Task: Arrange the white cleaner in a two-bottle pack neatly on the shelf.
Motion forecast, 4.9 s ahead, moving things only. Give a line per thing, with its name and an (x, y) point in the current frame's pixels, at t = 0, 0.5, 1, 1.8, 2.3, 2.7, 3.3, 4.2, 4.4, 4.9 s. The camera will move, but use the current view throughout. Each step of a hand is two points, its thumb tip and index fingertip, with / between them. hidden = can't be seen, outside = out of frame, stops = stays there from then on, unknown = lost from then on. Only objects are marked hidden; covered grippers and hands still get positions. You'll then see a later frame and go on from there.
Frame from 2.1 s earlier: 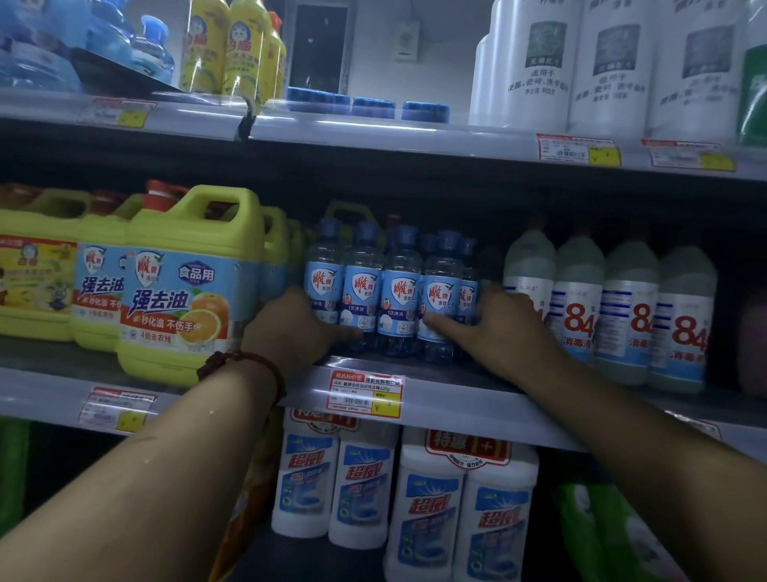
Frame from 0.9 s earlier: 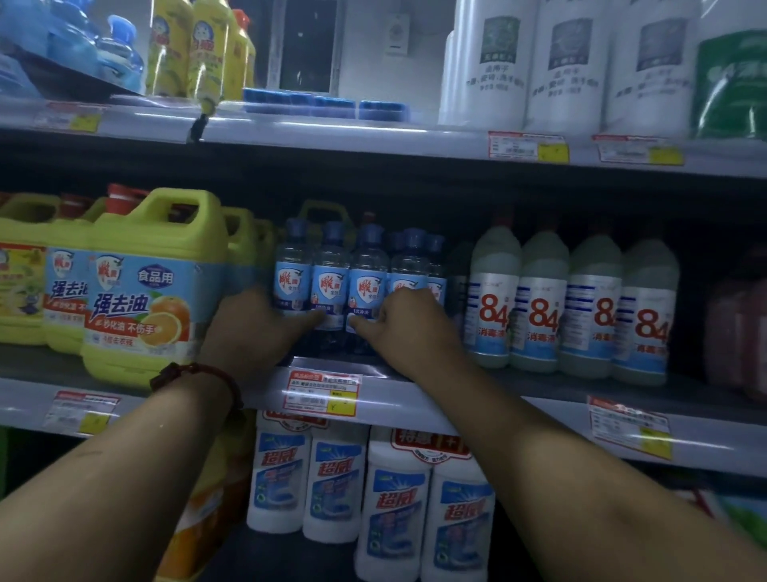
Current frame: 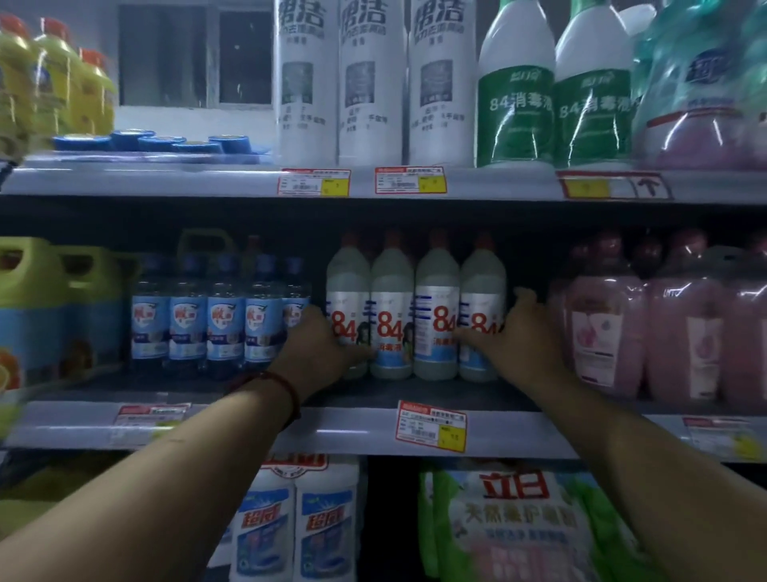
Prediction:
84 disinfectant bottle with red cap: (348, 307) (352, 308) (403, 309) (415, 308) (415, 309) (414, 310) (417, 307) (412, 307) (383, 306) (375, 304)
84 disinfectant bottle with red cap: (391, 308) (391, 308) (391, 308) (391, 308) (391, 308) (391, 308) (396, 296) (342, 304) (341, 306) (335, 303)
84 disinfectant bottle with red cap: (482, 310) (491, 310) (512, 303) (520, 310) stops
left hand: (379, 353)/(340, 325) (369, 341)/(347, 323) (427, 345)/(401, 325) (368, 341)/(351, 339) (368, 333)/(345, 329) (356, 337)/(344, 327) (396, 332)/(391, 335) (351, 344)/(329, 335) (350, 357)/(330, 342) (349, 345)/(333, 338)
right hand: (455, 336)/(507, 296) (472, 342)/(499, 315) (477, 317)/(533, 257) (423, 315)/(434, 304) (423, 316)/(437, 306) (423, 315)/(438, 306) (400, 331)/(437, 312) (399, 338)/(432, 315) (374, 336)/(400, 324) (374, 329)/(394, 336)

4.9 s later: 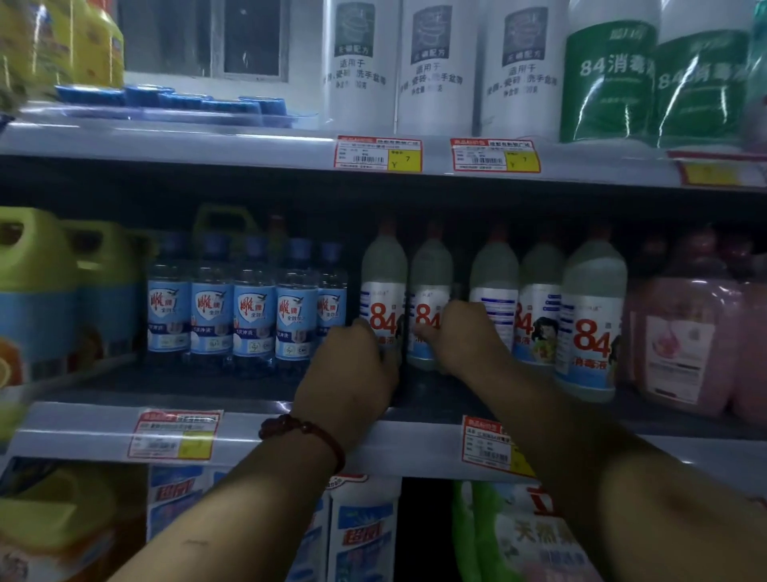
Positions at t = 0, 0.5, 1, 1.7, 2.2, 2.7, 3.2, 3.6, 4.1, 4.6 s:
84 disinfectant bottle with red cap: (494, 298) (494, 298) (488, 302) (418, 307) (404, 306) (382, 303) (383, 303) (385, 304) (377, 302) (377, 302)
84 disinfectant bottle with red cap: (539, 302) (539, 302) (539, 302) (539, 302) (539, 302) (541, 298) (535, 306) (480, 306) (434, 305) (434, 305)
84 disinfectant bottle with red cap: hidden hidden hidden (504, 302) (504, 302) (504, 302) (504, 302) (502, 303) (501, 304) (475, 301)
left hand: (394, 344)/(373, 335) (402, 353)/(389, 344) (408, 352)/(400, 351) (427, 360)/(414, 333) (433, 364)/(399, 316) (406, 349)/(378, 316) (404, 348)/(377, 315) stops
right hand: (415, 325)/(437, 334) (420, 313)/(442, 333) (457, 329)/(499, 334) (417, 344)/(410, 325) (408, 337)/(406, 326) (510, 322)/(533, 320) (504, 326)/(540, 327) (459, 331)/(471, 335) (501, 320)/(513, 332) (459, 324)/(479, 338)

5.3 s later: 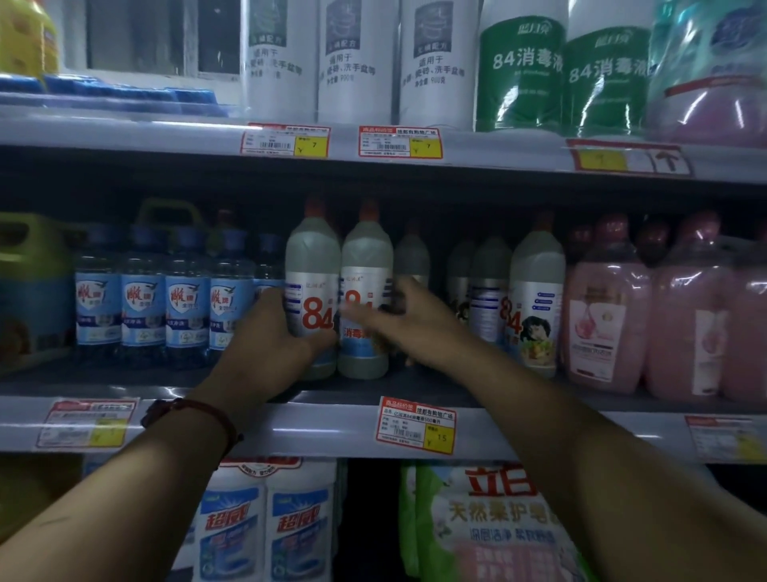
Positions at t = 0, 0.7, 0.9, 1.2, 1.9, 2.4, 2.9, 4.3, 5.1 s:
84 disinfectant bottle with red cap: (536, 298) (536, 298) (536, 298) (536, 298) (530, 300) (430, 295) (410, 295) stops
84 disinfectant bottle with red cap: (489, 292) (445, 289) stops
84 disinfectant bottle with red cap: (461, 286) (461, 286) (461, 286) (461, 286) (461, 286) (461, 286) (461, 286) (491, 293) (492, 288)
right hand: (344, 304)/(366, 294) (423, 323)/(448, 324) (433, 322)/(457, 318) (441, 323)/(463, 318) (502, 282)/(558, 251) (421, 317)/(445, 280) (404, 290)/(422, 288) (483, 328)/(498, 330) (432, 319)/(453, 319)

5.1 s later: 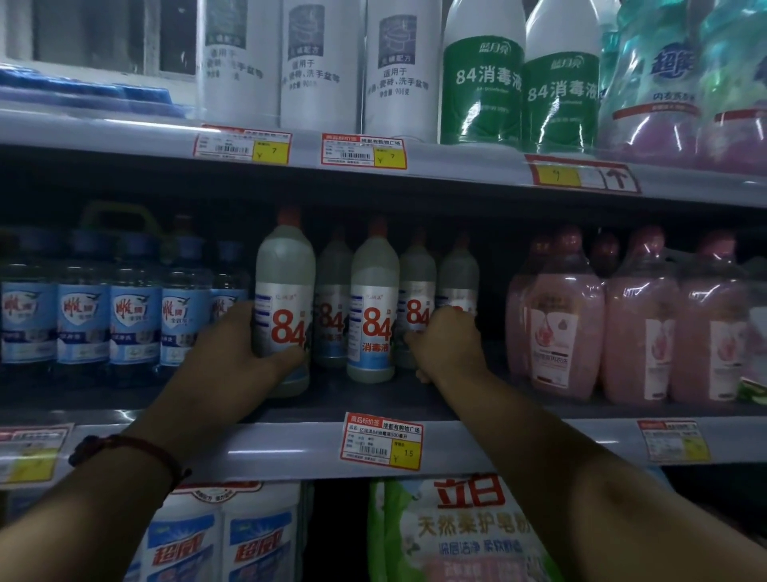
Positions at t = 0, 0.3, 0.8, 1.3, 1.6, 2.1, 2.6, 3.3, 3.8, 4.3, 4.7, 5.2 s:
84 disinfectant bottle with red cap: hidden hidden hidden (280, 287) (280, 287) (280, 287) (280, 287) (280, 287) (280, 287) (276, 297) (267, 299) (262, 304)
84 disinfectant bottle with red cap: (284, 305) (285, 305) (288, 305) (299, 304) (325, 305) (332, 302) stops
84 disinfectant bottle with red cap: (373, 304) (373, 304) (373, 304) (377, 304) (390, 305) (381, 303) (388, 303) (379, 303) stops
left hand: (299, 349)/(280, 311) (300, 350)/(282, 310) (301, 350)/(283, 310) (309, 358)/(289, 313) (334, 348)/(322, 318) (347, 349)/(322, 333) (350, 355)/(317, 341) (349, 355)/(314, 340) (336, 351)/(322, 349) (280, 335)/(264, 340) (281, 348)/(265, 350) (283, 348)/(270, 345)
right hand: (400, 329)/(421, 329) (396, 328)/(418, 328) (406, 313)/(422, 323) (357, 330)/(382, 310) (373, 328)/(402, 317) (365, 340)/(385, 318) (376, 339)/(397, 320) (367, 338)/(384, 322) (368, 349)/(383, 332) (369, 325)/(399, 321) (330, 344)/(363, 363) (326, 345)/(362, 367)

